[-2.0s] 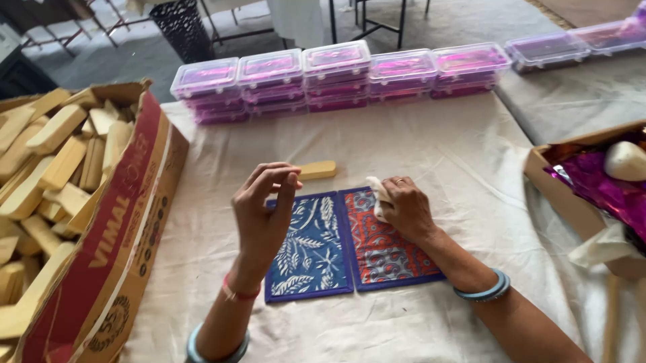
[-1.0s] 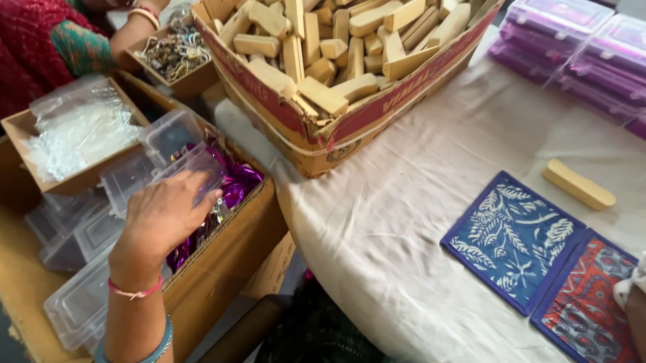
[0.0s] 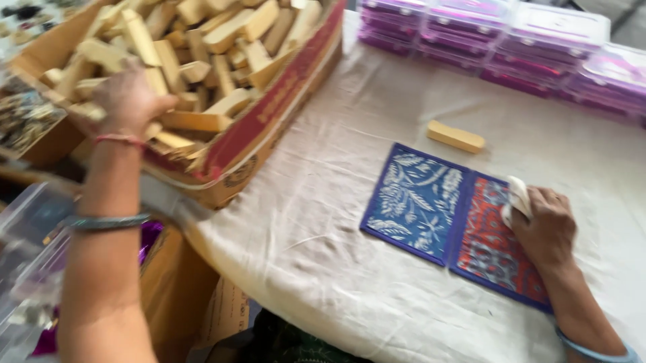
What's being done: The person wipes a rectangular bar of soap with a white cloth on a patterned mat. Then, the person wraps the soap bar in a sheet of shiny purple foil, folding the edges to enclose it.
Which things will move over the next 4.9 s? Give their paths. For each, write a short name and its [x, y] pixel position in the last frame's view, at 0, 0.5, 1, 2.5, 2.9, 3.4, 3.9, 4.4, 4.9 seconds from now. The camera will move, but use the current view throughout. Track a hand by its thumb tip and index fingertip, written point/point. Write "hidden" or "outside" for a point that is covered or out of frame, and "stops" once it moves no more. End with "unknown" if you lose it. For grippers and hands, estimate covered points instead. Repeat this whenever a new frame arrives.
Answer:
pale yellow rectangular bar: [126, 119] [297, 162] [500, 212] [485, 210] [503, 209] [496, 203] [504, 197] stops
white wiping cloth: [516, 199] [504, 190] [548, 188] [511, 212] [485, 199] [513, 212] [486, 206] [498, 216] [512, 206]
left hand: [176, 100]/[129, 65] [279, 100]/[264, 74] [487, 210]/[489, 196] [469, 218]/[475, 202] [467, 216]/[474, 203] [475, 201]/[486, 189] stops
right hand: [514, 206]/[527, 189] [503, 197]/[510, 179] [546, 187]/[554, 178] [504, 212]/[506, 207] [482, 217]/[481, 202] [512, 222]/[514, 209] [489, 219]/[488, 209] [497, 216]/[499, 204] [510, 212]/[515, 200]

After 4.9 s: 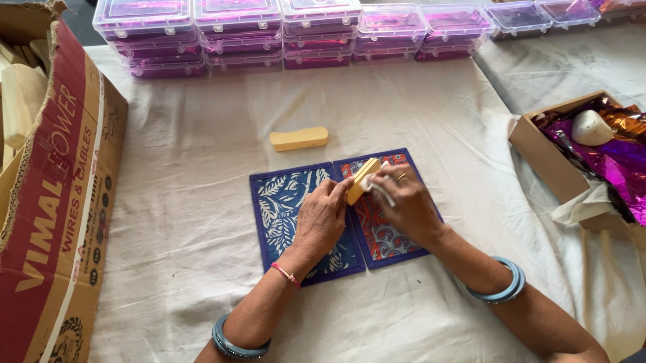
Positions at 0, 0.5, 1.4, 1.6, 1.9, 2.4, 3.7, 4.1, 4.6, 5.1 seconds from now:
pale yellow rectangular bar: [361, 180] [363, 179] [368, 188] [364, 192] [366, 188] [353, 201] [366, 185] [354, 186] [360, 185] [357, 181]
white wiping cloth: [376, 185] [366, 203] [396, 182] [388, 179] [363, 188] [364, 190] [365, 192] [369, 178] [393, 182] [354, 198]
left hand: [345, 199]/[351, 179] [359, 217]/[359, 180] [359, 203]/[352, 186] [353, 209]/[352, 189] [354, 208]/[350, 195] [346, 197]/[345, 175] [340, 199]/[347, 185] [339, 200]/[347, 180] [347, 196]/[342, 190] [339, 194]/[341, 188]
right hand: [377, 190]/[374, 178] [368, 207]/[361, 195] [391, 177]/[391, 165] [387, 182]/[390, 166] [367, 205]/[361, 192] [366, 204]/[361, 184] [356, 220]/[349, 206] [373, 193]/[372, 179] [394, 174]/[396, 168] [353, 220]/[345, 208]

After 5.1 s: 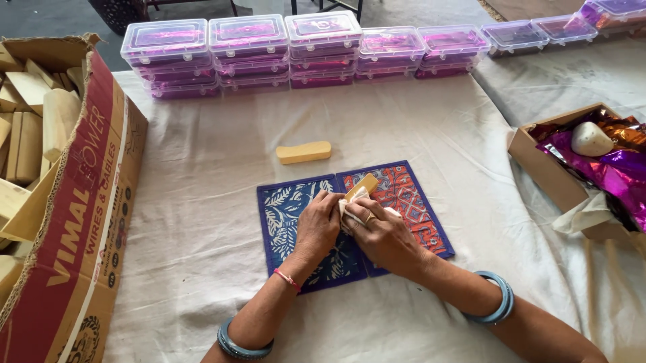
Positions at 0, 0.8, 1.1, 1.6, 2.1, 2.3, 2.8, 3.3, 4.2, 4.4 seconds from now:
pale yellow rectangular bar: [358, 191] [354, 195] [354, 191] [362, 200] [363, 200] [367, 194] [367, 192] [364, 197] [359, 210] [360, 210]
white wiping cloth: [354, 207] [384, 189] [382, 191] [361, 196] [380, 185] [357, 208] [356, 203] [387, 179] [377, 192] [379, 197]
left hand: [340, 203]/[343, 198] [339, 203]/[345, 190] [349, 210]/[345, 192] [352, 224]/[350, 205] [354, 224]/[352, 202] [352, 225]/[351, 205] [352, 224]/[351, 203] [352, 222]/[351, 200] stops
right hand: [354, 228]/[346, 216] [383, 193]/[383, 178] [381, 214]/[378, 181] [372, 213]/[363, 189] [387, 199]/[383, 183] [367, 221]/[356, 205] [371, 214]/[362, 196] [392, 195]/[388, 177] [373, 206]/[377, 177] [371, 220]/[370, 186]

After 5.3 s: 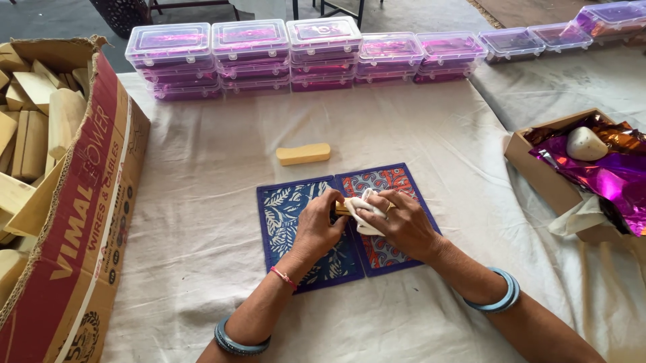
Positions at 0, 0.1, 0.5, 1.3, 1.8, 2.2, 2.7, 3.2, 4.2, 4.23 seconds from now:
pale yellow rectangular bar: [349, 209] [346, 206] [349, 207] [355, 207] [350, 202] [347, 202] [354, 199] [367, 199] [356, 209] [356, 209]
white wiping cloth: [364, 213] [364, 210] [355, 205] [389, 195] [363, 204] [366, 202] [387, 189] [355, 214] [386, 203] [389, 202]
left hand: [346, 219]/[339, 199] [348, 217]/[340, 192] [349, 221]/[339, 176] [358, 216]/[348, 176] [352, 214]/[348, 177] [357, 208]/[345, 192] [350, 219]/[346, 184] [351, 230]/[346, 181] [351, 223]/[344, 200] [351, 222]/[344, 198]
right hand: [371, 223]/[359, 206] [370, 222]/[359, 206] [359, 221]/[349, 196] [388, 205]/[388, 177] [363, 226]/[354, 198] [368, 220]/[366, 189] [384, 195]/[388, 176] [362, 231]/[347, 208] [379, 209]/[390, 205] [379, 209]/[390, 205]

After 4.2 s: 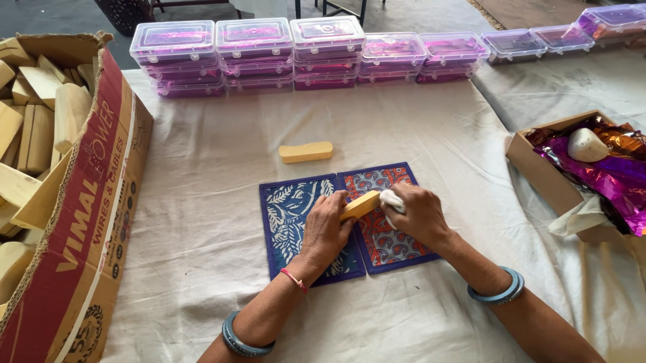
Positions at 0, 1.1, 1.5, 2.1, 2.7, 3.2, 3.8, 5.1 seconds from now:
pale yellow rectangular bar: [359, 206] [361, 201] [362, 199] [361, 209] [376, 192] [382, 203] [369, 204] [368, 199]
white wiping cloth: [392, 200] [357, 213] [393, 201] [378, 196] [370, 225] [411, 203] [386, 206] [381, 209]
left hand: [354, 219]/[347, 195] [344, 220]/[341, 211] [364, 210]/[353, 204] [354, 197]/[362, 186] [346, 197]/[364, 188] [374, 222]/[358, 179] [374, 218]/[367, 201] [364, 223]/[364, 193]
right hand: [382, 207]/[393, 203] [360, 231]/[346, 211] [383, 195]/[383, 196] [378, 210]/[375, 183] [363, 238]/[352, 208] [390, 201]/[396, 187] [375, 211]/[384, 184] [370, 212]/[386, 178]

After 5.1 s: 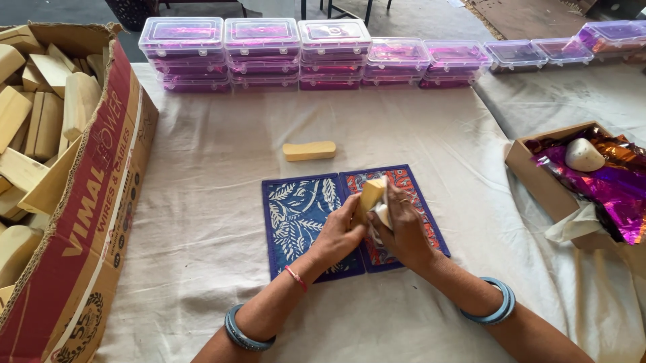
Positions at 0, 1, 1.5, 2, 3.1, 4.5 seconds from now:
pale yellow rectangular bar: [369, 200] [352, 215] [341, 209] [349, 212] [345, 211] [349, 223]
white wiping cloth: [383, 210] [372, 215] [360, 241] [363, 231] [366, 221] [361, 225]
left hand: [365, 223]/[365, 194] [345, 195]/[361, 186] [326, 186]/[345, 177] [338, 190]/[354, 179] [332, 192]/[336, 190] [343, 194]/[364, 195]
right hand: [371, 213]/[388, 179] [363, 217]/[365, 191] [353, 249]/[343, 225] [353, 240]/[346, 213] [366, 239]/[353, 229] [350, 250]/[344, 220]

